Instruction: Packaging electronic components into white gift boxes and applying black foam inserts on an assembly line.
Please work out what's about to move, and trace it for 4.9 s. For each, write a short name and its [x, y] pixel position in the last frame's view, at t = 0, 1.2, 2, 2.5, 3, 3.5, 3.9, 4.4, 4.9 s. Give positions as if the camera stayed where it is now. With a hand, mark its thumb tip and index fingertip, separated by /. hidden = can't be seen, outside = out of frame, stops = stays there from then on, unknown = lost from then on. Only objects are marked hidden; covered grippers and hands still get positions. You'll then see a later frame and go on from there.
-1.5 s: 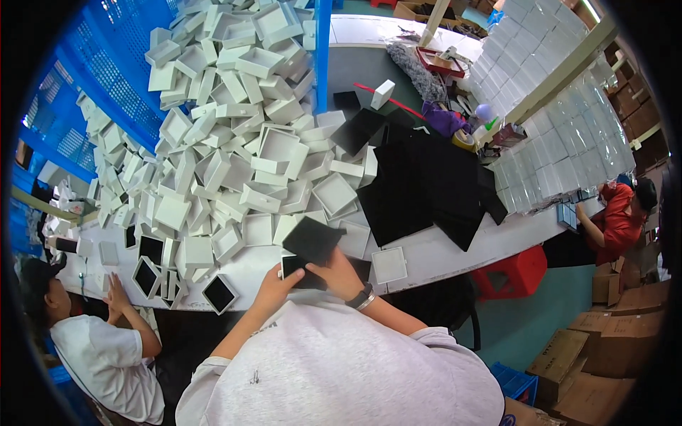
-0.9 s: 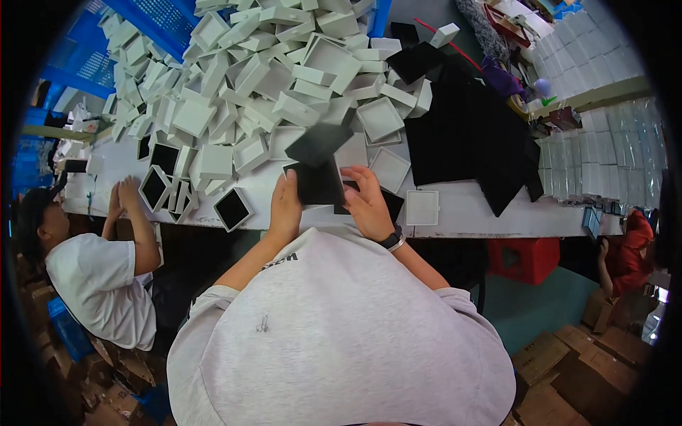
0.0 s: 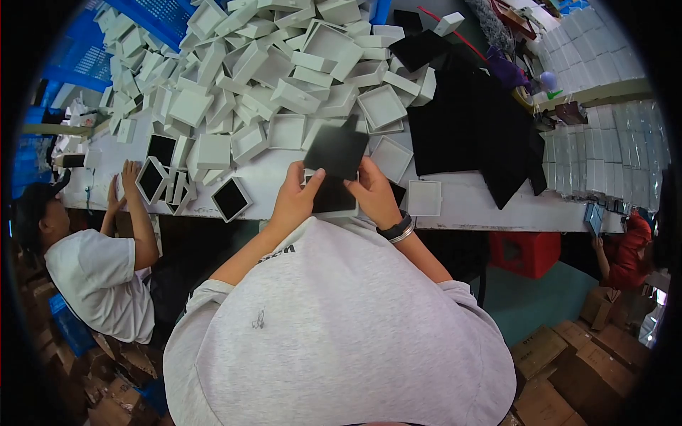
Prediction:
white box with black foam insert: [334, 197] [283, 178] [280, 185] stops
white gift box tray: [390, 159] [390, 159] [390, 159] [390, 159] [326, 177] [333, 199] [329, 193] [327, 196] [330, 187]
black foam square: [337, 150] [370, 182] [394, 150] [389, 153] [356, 146] [351, 170] [342, 176] [327, 187] [326, 185]
left hand: [320, 172]/[311, 159] [326, 175]/[321, 166] [298, 197]/[295, 170] [354, 197]/[345, 159] [326, 189]/[340, 164] [319, 196]/[344, 180] [307, 187]/[335, 184] [300, 197]/[332, 187] [312, 171]/[316, 164]
right hand: [346, 175]/[346, 159] [395, 200]/[383, 192] [380, 178]/[397, 150] [389, 179]/[391, 161] [384, 191]/[371, 165] [347, 230]/[331, 189] [337, 240]/[323, 205] [343, 226]/[342, 189] [348, 214]/[344, 211]

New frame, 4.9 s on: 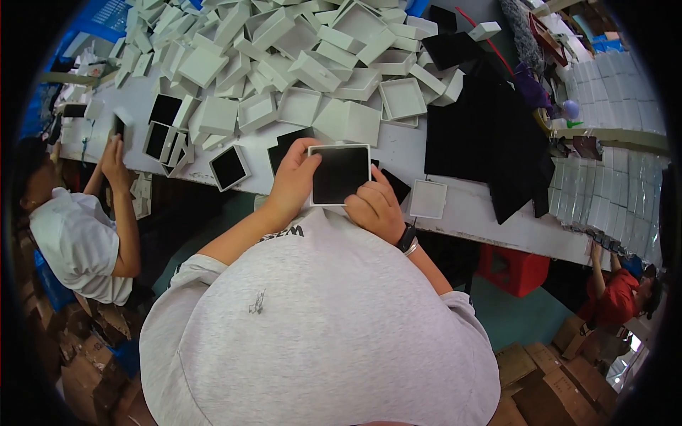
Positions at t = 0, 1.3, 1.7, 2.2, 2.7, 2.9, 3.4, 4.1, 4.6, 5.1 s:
white box with black foam insert: [280, 160] [280, 160] [280, 160] [280, 160] [280, 160] [280, 160] [280, 160] [282, 172] [195, 139] [195, 139]
white gift box tray: [340, 175] [210, 162] [210, 162] [210, 162] [210, 162] [210, 162] hidden hidden hidden hidden
white gift box tray: [257, 111] [262, 114] [296, 146] [334, 157] [335, 164] [337, 175] [322, 171] [204, 160] [172, 151] [157, 154]
black foam square: [340, 175] [210, 162] [210, 162] [210, 162] [210, 162] [210, 162] hidden hidden hidden hidden
black foam square: [295, 142] [325, 129] [308, 143] [336, 158] [335, 167] [335, 180] [323, 172] [205, 161] [173, 151] [157, 154]
left hand: [320, 153]/[324, 146] [269, 141]/[265, 132] [307, 180]/[295, 178] [330, 188]/[311, 192] [319, 163]/[318, 137] [317, 159]/[316, 140] [311, 166]/[308, 143] [234, 169]/[203, 156] [205, 165]/[181, 156] [191, 164]/[180, 153]
right hand: [350, 203]/[346, 199] [338, 149]/[329, 118] [312, 185]/[317, 126] [344, 165]/[360, 120] [348, 161]/[360, 130] [349, 163]/[355, 143] [331, 189]/[339, 158] [295, 185]/[304, 175] [260, 171]/[264, 161] [383, 174]/[385, 169]

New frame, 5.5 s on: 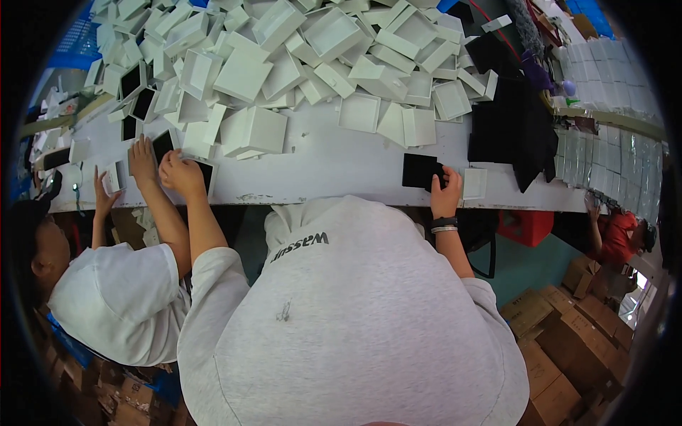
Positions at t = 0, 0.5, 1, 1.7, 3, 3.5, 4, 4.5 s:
white gift box tray: [164, 147] [153, 138] [153, 138] hidden hidden hidden hidden hidden
white gift box tray: [266, 131] [266, 131] [295, 147] [325, 182] [343, 188] [340, 188] [212, 165] [212, 178]
black foam square: [419, 170] [411, 174] [372, 166] [369, 173] [345, 192] [340, 188] [212, 165] [210, 179]
black foam square: [438, 179] [438, 179] [438, 179] [438, 179] [438, 179] [438, 179] [419, 182] [392, 181]
left hand: [186, 157]/[180, 151] [261, 117]/[238, 108] [281, 166]/[258, 147] [321, 188]/[319, 171] [333, 169]/[326, 156] [333, 203]/[314, 154] [205, 173]/[191, 179] [261, 130]/[244, 119]
right hand: [434, 177]/[443, 168] [401, 180]/[428, 160] [385, 168]/[381, 153] [376, 158]/[370, 153] [348, 182]/[349, 159] [350, 194]/[353, 168] [416, 178]/[439, 163] [398, 182]/[400, 174]

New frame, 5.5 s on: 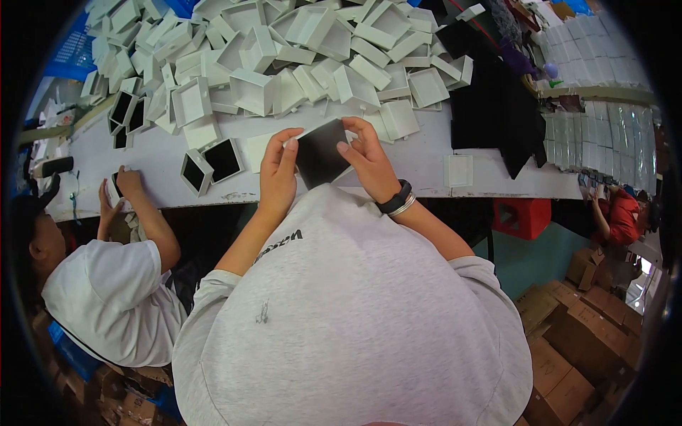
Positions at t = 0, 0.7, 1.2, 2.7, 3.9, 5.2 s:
white gift box tray: [318, 154] [319, 149] [195, 147] [174, 151] stops
white gift box tray: [256, 152] [256, 152] [256, 152] [313, 150] [330, 134] [263, 146]
black foam square: [323, 153] [320, 149] [194, 148] [170, 151] stops
large black foam sheet: [475, 117] [475, 117] [475, 117] [414, 113] [372, 102] [375, 96]
left hand: [293, 143]/[298, 129] [319, 173]/[296, 121] [191, 165]/[173, 158] [292, 146]/[290, 135] [332, 138]/[310, 118] [308, 160]/[301, 152]
right hand: [337, 149]/[342, 121] [334, 154]/[336, 137] [436, 149]/[447, 140] [399, 168]/[397, 152] [346, 156]/[353, 133] [366, 124]/[372, 130]

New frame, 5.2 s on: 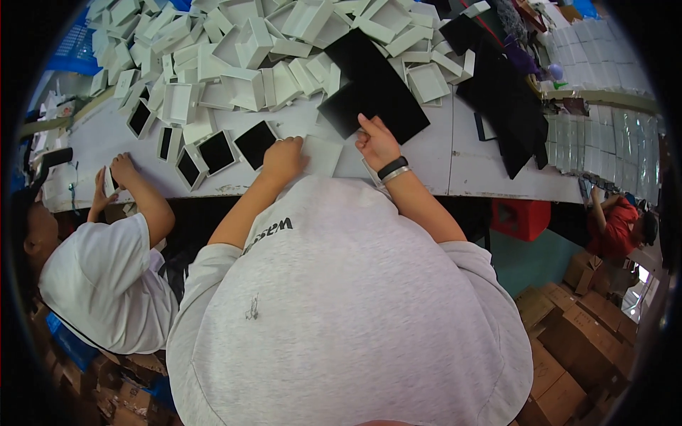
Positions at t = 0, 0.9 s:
white gift box tray: [321, 157] [327, 126]
left hand: [303, 153]/[296, 145] [319, 144]/[306, 107]

